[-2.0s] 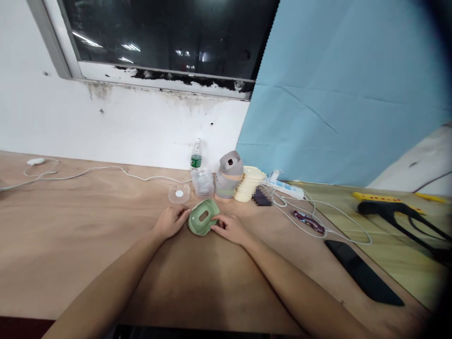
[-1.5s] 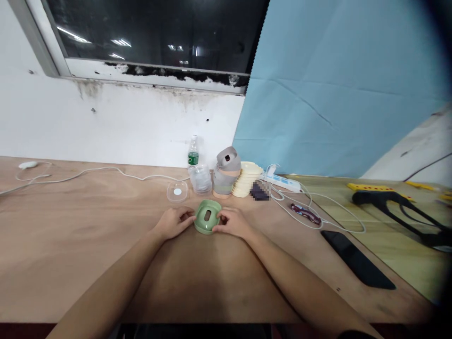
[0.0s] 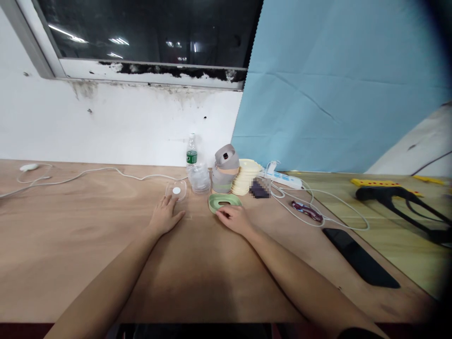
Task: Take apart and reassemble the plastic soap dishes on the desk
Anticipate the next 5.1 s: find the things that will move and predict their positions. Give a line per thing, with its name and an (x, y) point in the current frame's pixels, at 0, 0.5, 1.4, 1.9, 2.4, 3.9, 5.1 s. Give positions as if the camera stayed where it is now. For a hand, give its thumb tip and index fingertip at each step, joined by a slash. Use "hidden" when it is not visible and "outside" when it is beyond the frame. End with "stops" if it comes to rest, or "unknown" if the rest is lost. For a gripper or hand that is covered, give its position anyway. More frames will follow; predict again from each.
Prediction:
green soap dish insert: (224, 202) (224, 203) (226, 203) (226, 203) (226, 203) (224, 204) (211, 222)
cream soap dish base: (250, 165) (250, 165) (248, 164) (239, 174) (209, 209) (217, 243) (217, 243)
left hand: (183, 212)/(177, 198) (182, 210)/(176, 197) (182, 208)/(178, 195) (183, 205)/(181, 191) (195, 216)/(194, 200) (191, 214)/(190, 202) (195, 214)/(187, 231)
right hand: (218, 212)/(217, 215) (219, 211)/(218, 213) (252, 173)/(251, 168) (251, 190)/(251, 188) (229, 212)/(228, 212) (236, 215)/(236, 211) (229, 215)/(233, 228)

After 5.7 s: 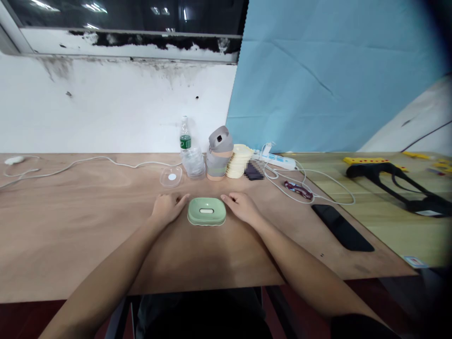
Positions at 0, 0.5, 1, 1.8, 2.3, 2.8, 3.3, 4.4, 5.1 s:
green soap dish insert: (206, 210) (206, 210) (206, 210) (207, 211) (207, 211) (206, 210) (178, 188) (147, 176) (147, 174)
clear lid with sticker: (172, 177) (176, 183) (206, 198) (207, 206) (207, 207) (207, 207) (178, 184) (147, 172) (148, 171)
left hand: (189, 196)/(181, 206) (175, 193)/(171, 191) (188, 192)/(188, 187) (193, 196)/(193, 205) (193, 198)/(194, 198) (202, 219)/(207, 201) (175, 199)/(175, 181) (152, 181)/(138, 174) (152, 181)/(136, 174)
right hand: (222, 197)/(233, 208) (220, 199)/(225, 207) (222, 195)/(220, 195) (219, 198)/(228, 211) (219, 199)/(230, 214) (222, 194)/(228, 208) (220, 196)/(224, 207) (246, 165)/(250, 159) (245, 157)/(247, 154)

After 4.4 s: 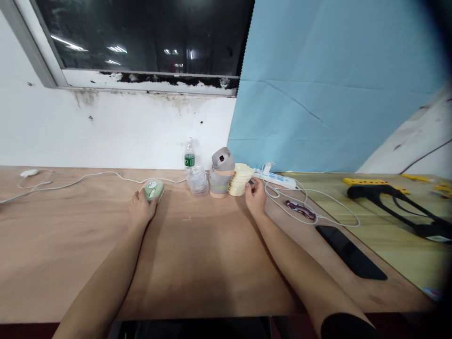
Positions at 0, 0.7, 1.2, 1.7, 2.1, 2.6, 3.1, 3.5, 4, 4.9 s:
cream soap dish base: (244, 169) (245, 168) (238, 153) (193, 206) (197, 216) (198, 218) (199, 220) (199, 225) stops
grey soap dish insert: (221, 158) (221, 158) (221, 158) (221, 158) (221, 158) (221, 158) (221, 156) (215, 161) (196, 206) (201, 214)
left hand: (156, 197)/(143, 189) (157, 197)/(142, 189) (166, 196)/(156, 182) unknown
right hand: (248, 184)/(251, 178) (247, 176)/(249, 173) (242, 172)/(251, 169) (207, 202)/(209, 208) (206, 208)/(217, 216) (224, 173)/(224, 173) (223, 164)/(219, 163) (217, 185)/(221, 180) (209, 223)/(211, 211) (214, 205)/(222, 216)

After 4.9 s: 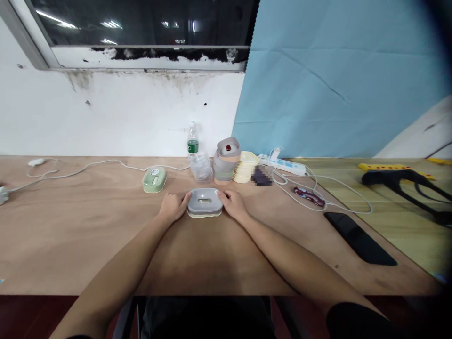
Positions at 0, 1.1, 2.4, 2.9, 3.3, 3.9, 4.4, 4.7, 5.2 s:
grey soap dish insert: (205, 201) (204, 204) (204, 204) (205, 204) (205, 205) (204, 205) (203, 205) (204, 206) (190, 192)
clear lid with sticker: (201, 162) (200, 163) (204, 199) (204, 199) (205, 201) (203, 200) (203, 201) (204, 201) (190, 188)
left hand: (191, 194)/(186, 206) (186, 192)/(181, 205) (189, 192)/(184, 208) (190, 191)/(186, 205) (192, 194)/(185, 208) (190, 194)/(184, 203) (192, 197)/(196, 190) (200, 211)/(202, 197) (189, 202)/(186, 187)
right hand: (219, 192)/(227, 202) (205, 173)/(205, 171) (216, 189)/(221, 201) (217, 191)/(222, 203) (217, 194)/(223, 206) stops

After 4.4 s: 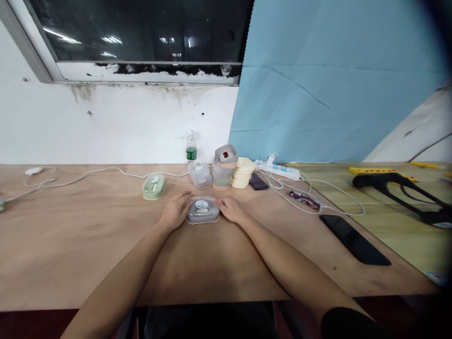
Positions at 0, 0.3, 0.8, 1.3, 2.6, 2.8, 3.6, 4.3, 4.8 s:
grey soap dish insert: (203, 211) (204, 211) (189, 198) (183, 195) (168, 187) stops
clear lid with sticker: (203, 206) (203, 206) (189, 194) (183, 191) (167, 184) stops
cream soap dish base: (246, 163) (246, 163) (246, 163) (246, 163) (246, 163) (246, 163) (253, 157) (218, 188) (214, 210)
left hand: (192, 203)/(195, 196) (200, 216)/(201, 202) (188, 207)/(185, 192) (183, 203)/(177, 189) (173, 195)/(161, 183) (172, 195)/(161, 183) unknown
right hand: (213, 199)/(221, 212) (212, 199)/(220, 212) (213, 199)/(220, 212) (212, 199)/(219, 211) (259, 178)/(257, 180) (258, 175)/(263, 171) (249, 174)/(253, 173) (228, 187)/(225, 185) (214, 198)/(209, 196)

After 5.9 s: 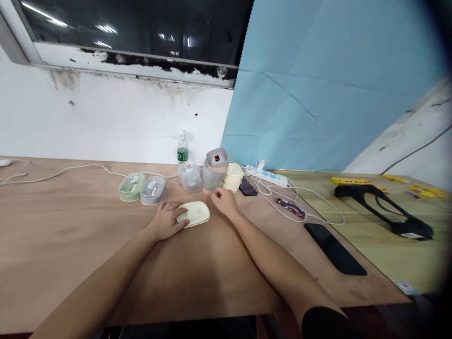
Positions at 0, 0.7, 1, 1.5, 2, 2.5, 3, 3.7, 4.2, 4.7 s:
cream soap dish base: (193, 214) (193, 217) (191, 216) (192, 222) stops
grey soap dish insert: (217, 158) (220, 154) (200, 190) (196, 205) (191, 209) (192, 213) stops
clear lid with sticker: (189, 174) (189, 174) (189, 174) (189, 174) (189, 174) (189, 174) (189, 174) (183, 173) (191, 204) (191, 208)
left hand: (187, 222)/(188, 212) (185, 223)/(188, 213) (182, 214)/(180, 194) (176, 208)/(175, 190) (178, 206)/(170, 215) (179, 205)/(173, 215) (178, 204)/(174, 213) (178, 207)/(174, 213) (177, 204)/(174, 192) (177, 205)/(170, 217)
right hand: (213, 194)/(215, 200) (221, 165)/(220, 163) (205, 210)/(211, 203) (209, 225)/(209, 203) (206, 204)/(210, 208) (205, 207)/(211, 216) (204, 196)/(209, 200) (187, 173)/(191, 172) (205, 216)/(209, 210) (206, 203)/(210, 217)

